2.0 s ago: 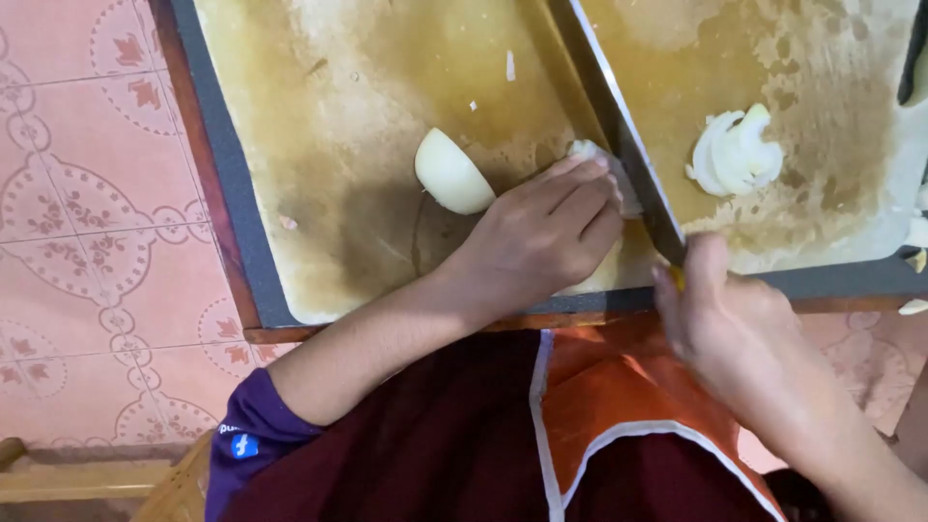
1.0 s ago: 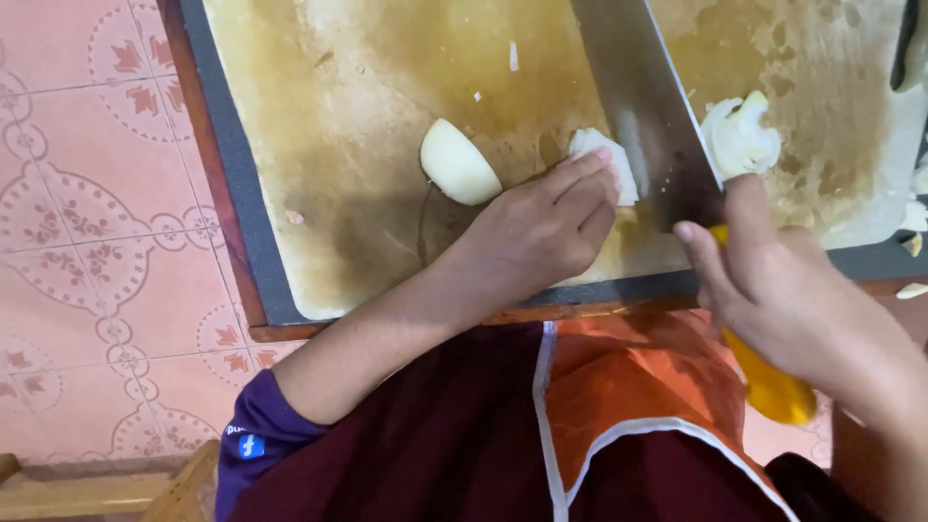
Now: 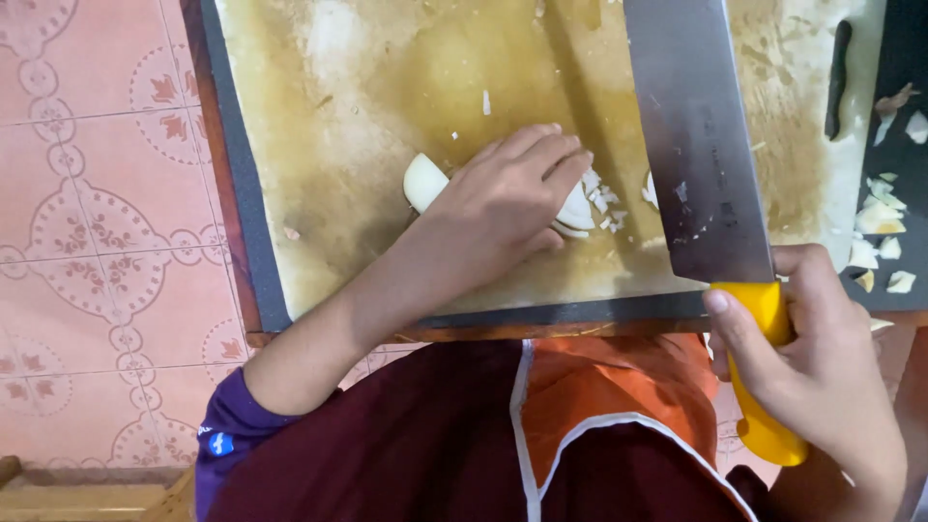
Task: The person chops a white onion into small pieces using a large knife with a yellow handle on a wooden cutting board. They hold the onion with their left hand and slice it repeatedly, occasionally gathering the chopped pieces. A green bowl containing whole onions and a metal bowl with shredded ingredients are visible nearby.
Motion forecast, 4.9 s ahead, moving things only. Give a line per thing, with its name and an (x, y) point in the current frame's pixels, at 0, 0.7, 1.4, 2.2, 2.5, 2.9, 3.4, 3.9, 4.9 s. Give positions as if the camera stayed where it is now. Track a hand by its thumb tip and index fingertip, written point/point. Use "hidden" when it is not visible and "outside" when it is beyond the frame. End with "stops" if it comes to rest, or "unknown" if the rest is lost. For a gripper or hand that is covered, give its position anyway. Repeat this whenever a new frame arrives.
large knife with yellow handle: (708, 188) (640, 214) (630, 205) (642, 215) (606, 181) (615, 214) (610, 218) (599, 194) (606, 194)
bunch of cut white onion: (574, 206) (573, 225) (568, 222) (567, 223) (563, 226) (561, 226) (561, 225) (558, 224) (552, 223)
left hand: (541, 247)/(579, 159) (575, 246)/(555, 200) (542, 239)/(557, 227) (541, 239)/(552, 231) (543, 238)/(549, 232) stops
right hand: (723, 301)/(757, 281) (672, 326)/(702, 282) (670, 308)/(707, 277) (685, 310)/(736, 279) (627, 273)/(651, 270) (642, 322)/(686, 323) (635, 321)/(678, 323) (625, 288)/(658, 288) (644, 278)/(676, 281)

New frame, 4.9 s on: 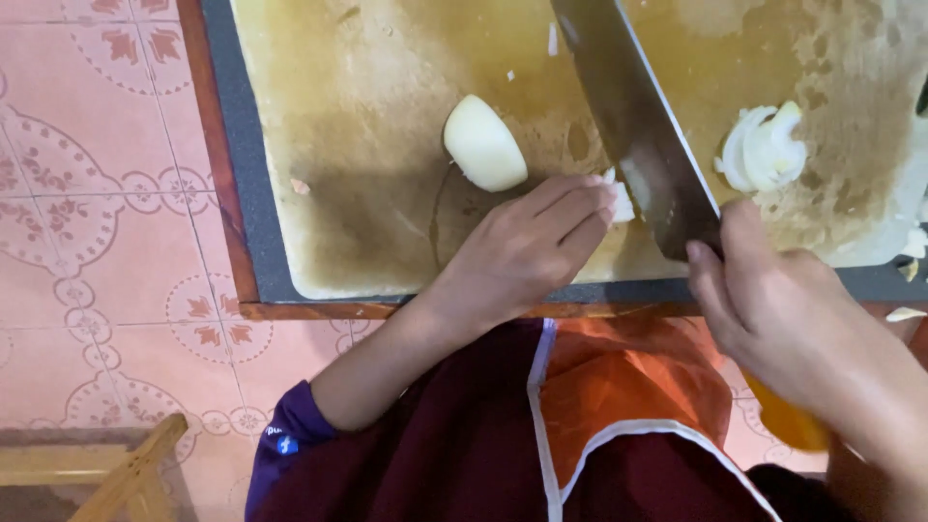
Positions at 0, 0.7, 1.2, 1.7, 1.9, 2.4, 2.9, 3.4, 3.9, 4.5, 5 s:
large knife with yellow handle: (660, 167) (635, 179) (635, 174) (674, 158) (685, 160) (684, 180) (673, 212) (663, 168) (677, 175) (657, 196) (658, 168)
bunch of cut white onion: (618, 200) (613, 206) (613, 203) (613, 205) (612, 206) (656, 196) (647, 190) (638, 192) (638, 197) (634, 200) (631, 206)
left hand: (604, 208)/(605, 211) (608, 205)/(599, 218) (591, 207)/(599, 221) (608, 216)/(612, 207) (618, 225)/(623, 168) (661, 207)/(647, 177) (629, 215)/(643, 201) (630, 206)/(636, 204) (632, 204)/(633, 204) (615, 189)/(615, 214) (614, 194)/(610, 216)
right hand: (695, 263)/(729, 269) (645, 281)/(681, 281) (652, 271)/(689, 253) (704, 250)/(731, 242) (721, 252)/(743, 261) (717, 314)/(725, 249) (724, 319)/(755, 260) (698, 277)/(739, 258) (718, 291)/(767, 270) (673, 306)/(724, 321) (663, 275)/(694, 270)

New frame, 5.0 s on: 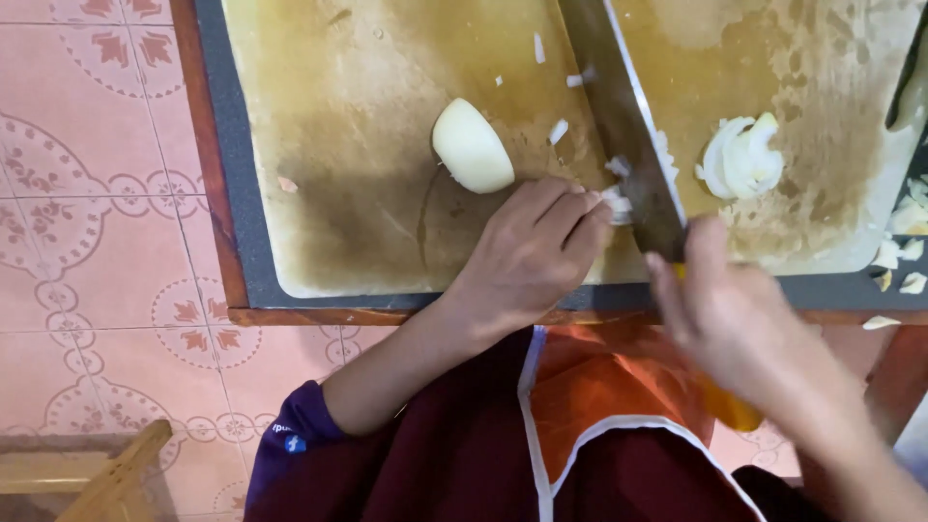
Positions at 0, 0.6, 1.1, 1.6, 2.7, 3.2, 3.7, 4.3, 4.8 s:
large knife with yellow handle: (642, 171) (678, 206) (631, 165) (651, 166) (612, 153) (725, 159) (636, 184) (635, 178) (624, 148)
bunch of cut white onion: (615, 206) (612, 206) (603, 202) (607, 198) (654, 172) stops
left hand: (598, 194)/(595, 215) (593, 195)/(588, 221) (601, 207)/(595, 208) (576, 210)/(595, 209) (503, 215)/(542, 239) (574, 139)/(541, 162) (579, 189)/(602, 193) (514, 163)/(518, 160) (596, 217)/(556, 212)
right hand: (648, 274)/(678, 270) (695, 311)/(746, 307) (632, 265)/(669, 271) (656, 271)/(694, 258) (632, 229)/(661, 237) (723, 293)/(752, 247) (667, 311)/(681, 254) (656, 304)/(698, 290) (645, 258)/(681, 246)

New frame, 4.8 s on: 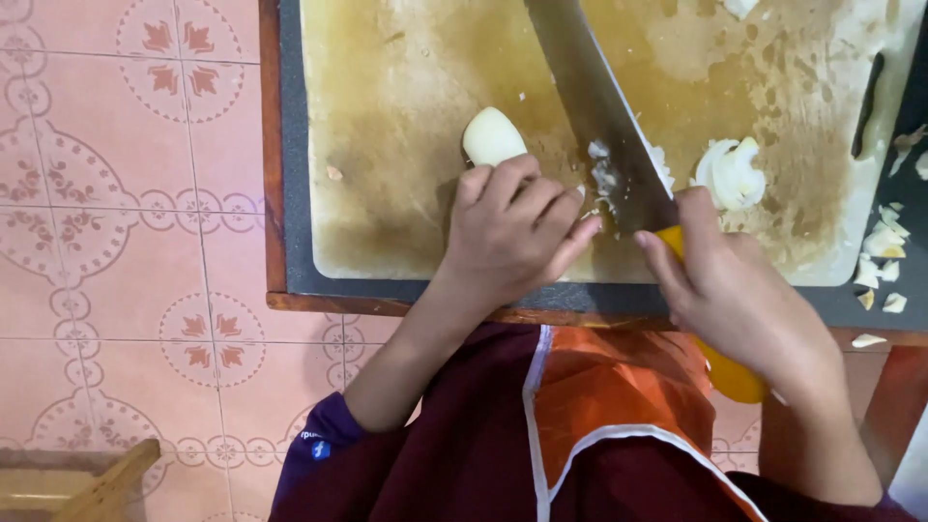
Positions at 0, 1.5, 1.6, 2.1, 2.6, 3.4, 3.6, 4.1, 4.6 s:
large knife with yellow handle: (624, 157) (607, 165) (617, 169) (619, 155) (626, 180) (610, 189) (614, 190) (681, 152) (592, 202)
left hand: (600, 211)/(566, 203) (541, 178)/(566, 184) (543, 179)/(557, 188) (549, 189)/(553, 199) (590, 204)/(557, 195) (559, 179)/(557, 206) (560, 175)/(556, 208) (558, 185)/(558, 212) (571, 173)/(548, 185)
right hand: (642, 251)/(674, 242) (604, 253)/(636, 253) (632, 270)/(670, 262) (633, 241)/(672, 236) (638, 271)/(666, 259) (621, 284)/(662, 252) (629, 285)/(668, 258) (691, 237)/(714, 232) (627, 303)/(644, 270)

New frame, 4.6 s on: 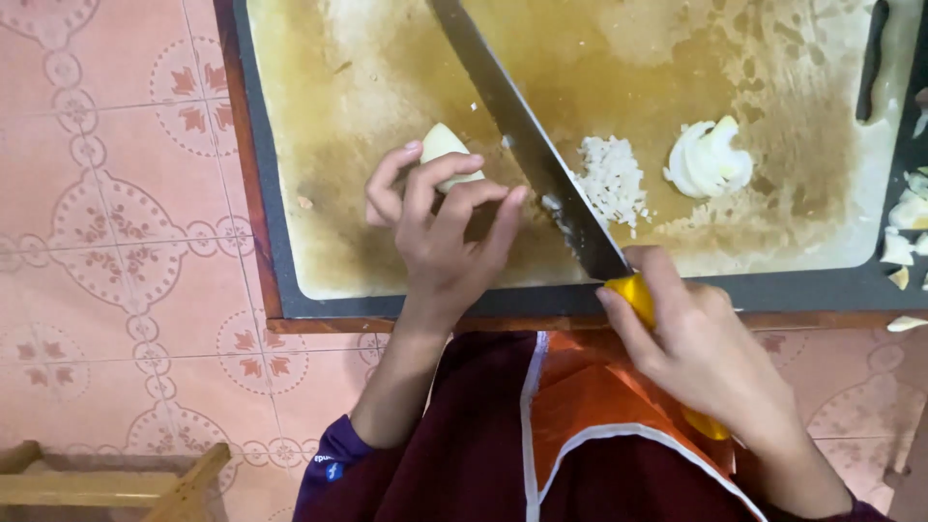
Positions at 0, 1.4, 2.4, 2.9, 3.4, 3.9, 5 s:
large knife with yellow handle: (563, 203) (631, 192) (568, 209) (575, 212) (601, 202) (607, 209) (595, 241)
left hand: (520, 184)/(498, 198) (646, 255)/(610, 146) (662, 215)/(761, 24) (640, 246)/(762, 86) (594, 190)/(660, 14) (561, 173)/outside (668, 166)/(740, 112)
right hand: (608, 304)/(626, 267) (682, 339)/(691, 287) (664, 278)/(662, 279) (670, 265)/(664, 279) (683, 283)/(694, 303) (677, 304)/(694, 308) (669, 331)/(683, 324)

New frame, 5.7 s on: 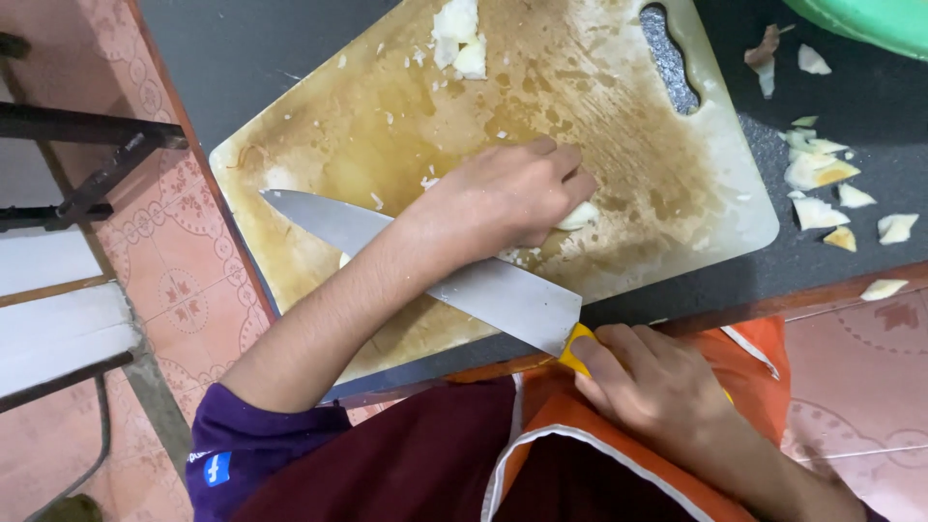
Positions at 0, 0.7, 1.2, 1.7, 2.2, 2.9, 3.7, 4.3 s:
large knife with yellow handle: (497, 293) (492, 303) (490, 295) (482, 302) (475, 253) (474, 255) (468, 281) (463, 277)
stack of curved white onion slices: (576, 215) (585, 206) (540, 181) (429, 325) (471, 295) (443, 300) stops
small bunch of white onion slices: hidden hidden hidden (532, 202) (532, 202) (532, 202) (542, 186) (549, 176)
left hand: (545, 194)/(560, 193) (549, 189)/(555, 191) (537, 204)/(526, 207) (437, 341)/(421, 334) (443, 291)/(454, 274) (393, 315)/(413, 273) (558, 177)/(554, 183) (522, 193)/(511, 184)
right hand: (583, 356)/(589, 349) (577, 369)/(582, 357) (581, 368)/(579, 349) (563, 381)/(538, 332) (550, 329)/(539, 277) (540, 329)/(525, 282) (539, 348)/(521, 306) (536, 347)/(512, 301)

